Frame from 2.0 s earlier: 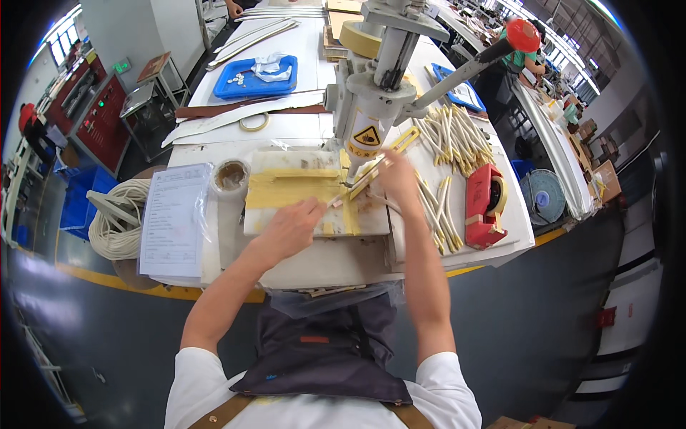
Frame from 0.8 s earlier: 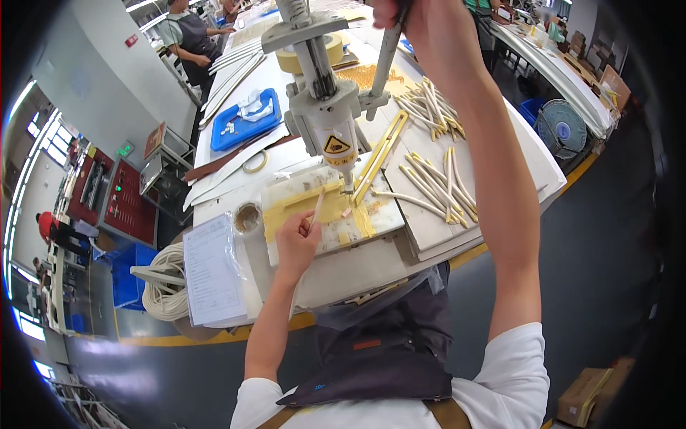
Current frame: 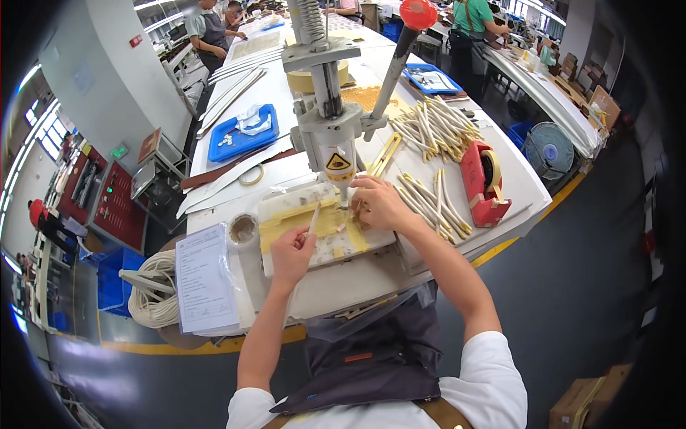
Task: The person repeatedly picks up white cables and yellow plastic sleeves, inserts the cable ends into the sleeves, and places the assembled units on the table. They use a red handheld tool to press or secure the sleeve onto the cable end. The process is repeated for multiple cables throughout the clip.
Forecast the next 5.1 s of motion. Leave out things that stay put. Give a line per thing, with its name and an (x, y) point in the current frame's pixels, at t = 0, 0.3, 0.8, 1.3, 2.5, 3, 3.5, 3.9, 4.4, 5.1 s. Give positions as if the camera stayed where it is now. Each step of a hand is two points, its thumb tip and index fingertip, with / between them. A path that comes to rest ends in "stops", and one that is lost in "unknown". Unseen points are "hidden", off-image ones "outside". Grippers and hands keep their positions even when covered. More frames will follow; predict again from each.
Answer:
long white cable: (314, 220) (311, 220) (312, 258) (291, 273) (283, 261) (376, 285) (390, 278) (377, 273) (388, 281) (388, 281)
short white cable piece with yellow ends: (377, 166) (378, 184) (439, 191) stops
strip of yellow tape: hidden hidden hidden hidden hidden hidden (498, 210) (505, 230) (374, 303) (371, 298)
left hand: (312, 236)/(309, 228) (310, 237)/(308, 229) (325, 258)/(322, 250) (254, 287)/(252, 282) (250, 277)/(251, 276) (351, 311)/(357, 315) (360, 304)/(366, 309) (354, 295)/(360, 295) (368, 304)/(372, 298) (368, 306)/(370, 297)
right hand: (364, 211)/(356, 207) (377, 217)/(369, 213) (421, 234)/(417, 219) (349, 263)/(354, 255) (487, 186)/(490, 174) (507, 187)/(500, 189) (498, 224)/(492, 230) (505, 235)/(499, 241) (381, 302)/(392, 305) (379, 298)/(394, 303)

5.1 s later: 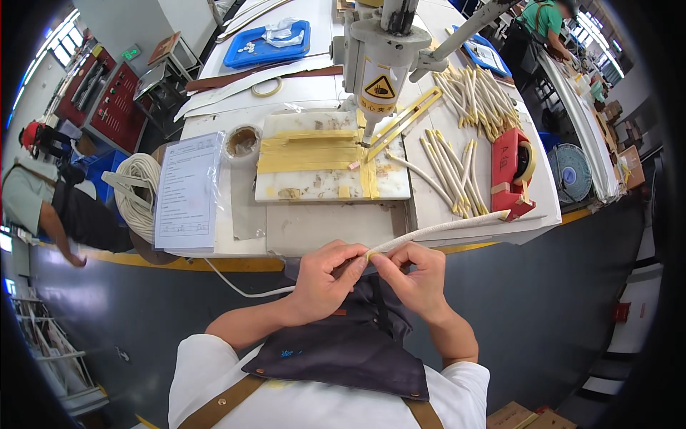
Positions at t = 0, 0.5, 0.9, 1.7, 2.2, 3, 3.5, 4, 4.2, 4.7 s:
long white cable: (392, 241) (393, 252) (397, 273) (410, 274) (402, 258) (401, 270) (393, 263) (349, 207) (352, 191) (340, 178)
strip of yellow tape: (369, 255) (372, 262) (374, 278) (397, 269) (389, 269) (388, 275) (375, 271) (341, 212) (352, 191) (344, 176)
left hand: (364, 263)/(368, 254) (364, 263)/(367, 257) (375, 276)/(371, 260) (389, 291)/(386, 309) (366, 272)/(373, 250) (382, 285)/(382, 278) (365, 260)/(367, 287) (326, 230)/(324, 215) (321, 215)/(319, 205) (306, 197)/(305, 193)
right hand: (377, 257)/(391, 268) (376, 268)/(394, 265) (391, 274)/(402, 264) (392, 256)/(405, 207) (403, 279)/(391, 255) (394, 263)/(401, 228) (394, 275)/(387, 272) (406, 167)/(390, 167) (406, 159)/(396, 157) (397, 145)/(384, 147)

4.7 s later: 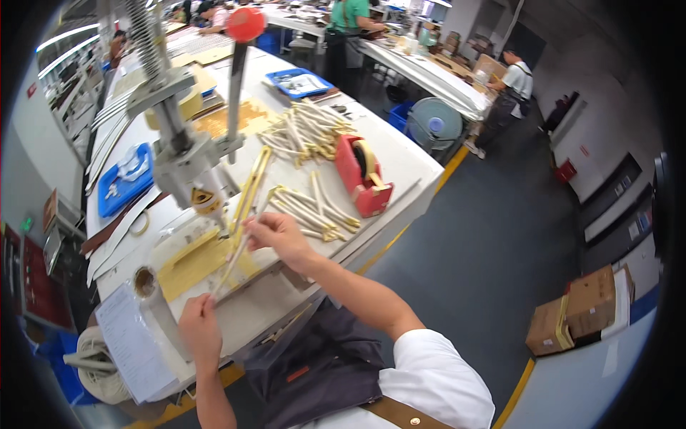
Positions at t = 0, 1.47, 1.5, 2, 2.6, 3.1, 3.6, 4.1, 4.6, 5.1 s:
press lever with red knob: (237, 80) (237, 80) (237, 80) (237, 80) (237, 80) (218, 100) (288, 197) (238, 78) (241, 87) (241, 87)
long white cable: (227, 271) (236, 254) (237, 254) (237, 254) (232, 252) (232, 255) (226, 260) (203, 255) stops
short white cable piece with yellow ends: hidden hidden hidden hidden hidden hidden hidden (268, 200) (254, 190) (251, 204)
strip of yellow tape: (229, 268) (243, 239) (243, 239) (243, 238) (238, 235) (237, 239) hidden hidden hidden hidden
left hand: (213, 301)/(211, 297) (229, 272)/(227, 270) (229, 272)/(227, 269) (230, 270)/(228, 266) (228, 268)/(227, 262) (227, 268)/(226, 262) (219, 270)/(219, 264) (206, 267)/(199, 256) stops
right hand: (252, 221)/(245, 227) (253, 203)/(262, 202) (253, 204)/(262, 202) (253, 206)/(262, 198) (274, 136)/(270, 136) outside/(248, 17) (299, 232)/(300, 229) (211, 68)/(215, 74) (242, 244)/(229, 238) (253, 239)/(247, 234)

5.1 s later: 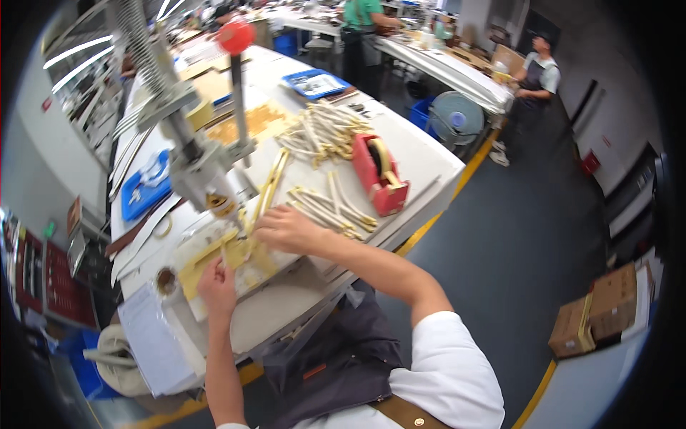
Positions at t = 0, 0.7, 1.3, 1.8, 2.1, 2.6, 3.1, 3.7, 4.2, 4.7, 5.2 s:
long white cable: (224, 257) (220, 286) (236, 360) (236, 327) (220, 301) (216, 293) (213, 294) (201, 297) (318, 347) (331, 348) (313, 317)
short white cable piece with yellow ends: (265, 206) (333, 194) stops
left hand: (227, 269)/(221, 260) (230, 287)/(224, 277) (218, 388)/(209, 381) (219, 351)/(213, 343) (199, 323)/(196, 318) (197, 318)/(194, 310) (194, 316)/(192, 312) (187, 333)/(188, 332) (299, 372)/(304, 371) (313, 370)/(318, 369) (296, 349)/(300, 346)
right hand: (268, 240)/(262, 236) (331, 222)/(328, 206) (292, 314)/(284, 307) (279, 315)/(267, 302) (270, 273)/(267, 266) (261, 268)/(259, 264) (262, 267)/(258, 265) (310, 248)/(301, 224) (393, 175)/(397, 182) (416, 176)/(408, 179) (409, 203)/(410, 215)

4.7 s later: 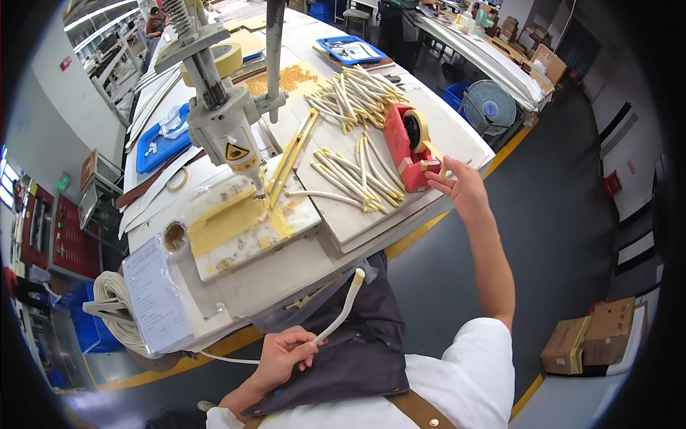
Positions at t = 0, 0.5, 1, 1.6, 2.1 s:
long white cable: (337, 323) (323, 288) (321, 277) (324, 274) (324, 272)
strip of yellow tape: (442, 169) (430, 166) (337, 310) (316, 293) (319, 290)
left hand: (315, 344)/(320, 343) (301, 320)/(305, 317) (302, 303)/(304, 293) (307, 299)/(304, 287) (309, 298)/(304, 286)
right hand: (448, 156)/(439, 158) (437, 182)/(436, 196) (339, 307)/(350, 306) (317, 295)/(336, 298) (319, 295)/(341, 298)

